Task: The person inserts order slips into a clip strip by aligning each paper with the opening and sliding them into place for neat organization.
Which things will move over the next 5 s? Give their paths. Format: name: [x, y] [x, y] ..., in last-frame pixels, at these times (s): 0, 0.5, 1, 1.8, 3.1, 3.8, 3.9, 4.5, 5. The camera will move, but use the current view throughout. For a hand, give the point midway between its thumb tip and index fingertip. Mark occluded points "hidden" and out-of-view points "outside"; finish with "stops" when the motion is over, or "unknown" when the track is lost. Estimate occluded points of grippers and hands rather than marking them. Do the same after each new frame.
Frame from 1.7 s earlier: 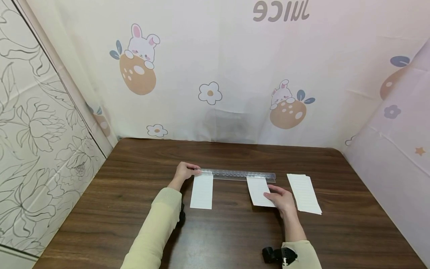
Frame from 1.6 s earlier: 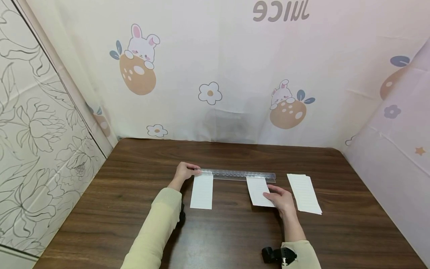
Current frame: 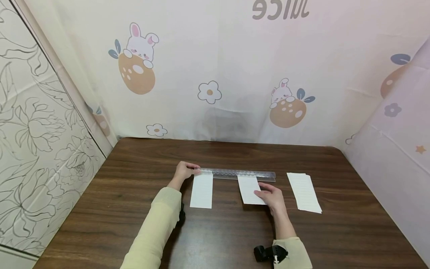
white paper order slip: [251, 188] [246, 188] [242, 189] [237, 188] [231, 189] [226, 189] stops
right hand: [264, 189] [260, 189] [256, 189] [251, 189] [244, 189] [239, 189] stops

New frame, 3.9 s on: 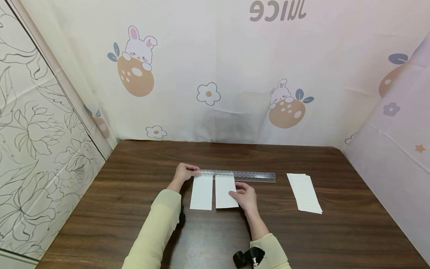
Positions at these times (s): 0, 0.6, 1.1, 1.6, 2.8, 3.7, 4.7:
right hand: [239, 190] [237, 189] [236, 189] [237, 189] [276, 180] [308, 184] [316, 194]

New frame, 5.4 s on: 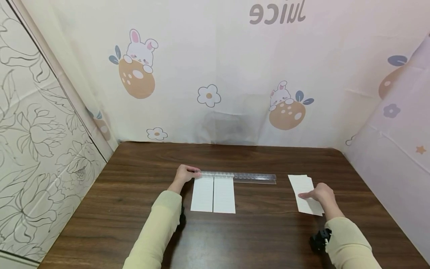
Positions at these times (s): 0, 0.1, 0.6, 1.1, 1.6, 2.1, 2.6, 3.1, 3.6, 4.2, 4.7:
white paper order slip: [305, 194] [305, 194] [306, 192] [303, 191] [302, 189] [300, 194] [299, 195] [300, 193] [297, 196] stops
white paper order slip: hidden hidden [309, 193] [305, 191] [302, 188] [301, 195] [301, 195] [303, 193] [300, 196] stops

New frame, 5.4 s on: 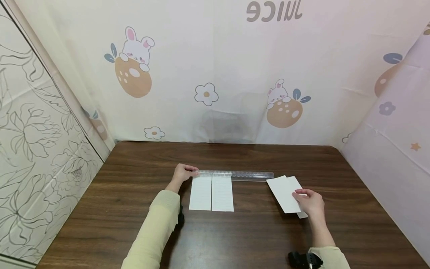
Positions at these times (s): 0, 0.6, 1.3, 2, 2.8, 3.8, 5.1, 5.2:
white paper order slip: [284, 194] [279, 193] [273, 193] [270, 190] [267, 191] [260, 190] [254, 190] [253, 190]
right hand: [303, 195] [297, 195] [291, 195] [287, 192] [283, 192] [276, 191] [269, 191] [269, 191]

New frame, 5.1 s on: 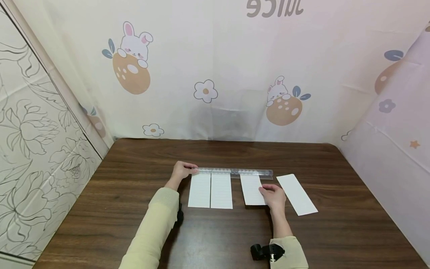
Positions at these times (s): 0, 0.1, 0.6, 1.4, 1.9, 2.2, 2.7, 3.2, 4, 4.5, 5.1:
white paper order slip: [253, 188] [252, 188] [249, 187] [246, 188] [244, 187] stops
right hand: [268, 189] [268, 189] [265, 188] [261, 189] [259, 188] [259, 188] [259, 188] [258, 188] [272, 186] [290, 185] [304, 189]

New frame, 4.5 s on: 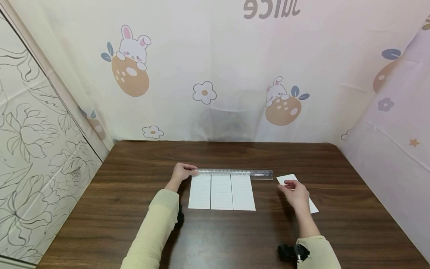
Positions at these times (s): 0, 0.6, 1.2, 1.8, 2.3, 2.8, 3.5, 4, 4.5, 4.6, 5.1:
white paper order slip: [297, 194] [297, 194] [297, 195] [297, 194] [297, 194] [297, 193] [296, 192] [295, 192] [289, 194] [287, 194] [279, 193]
right hand: [290, 185] [304, 189] [308, 193] [308, 194] [307, 196] [310, 194] [312, 190] [311, 191] [304, 193] [302, 193] [294, 193]

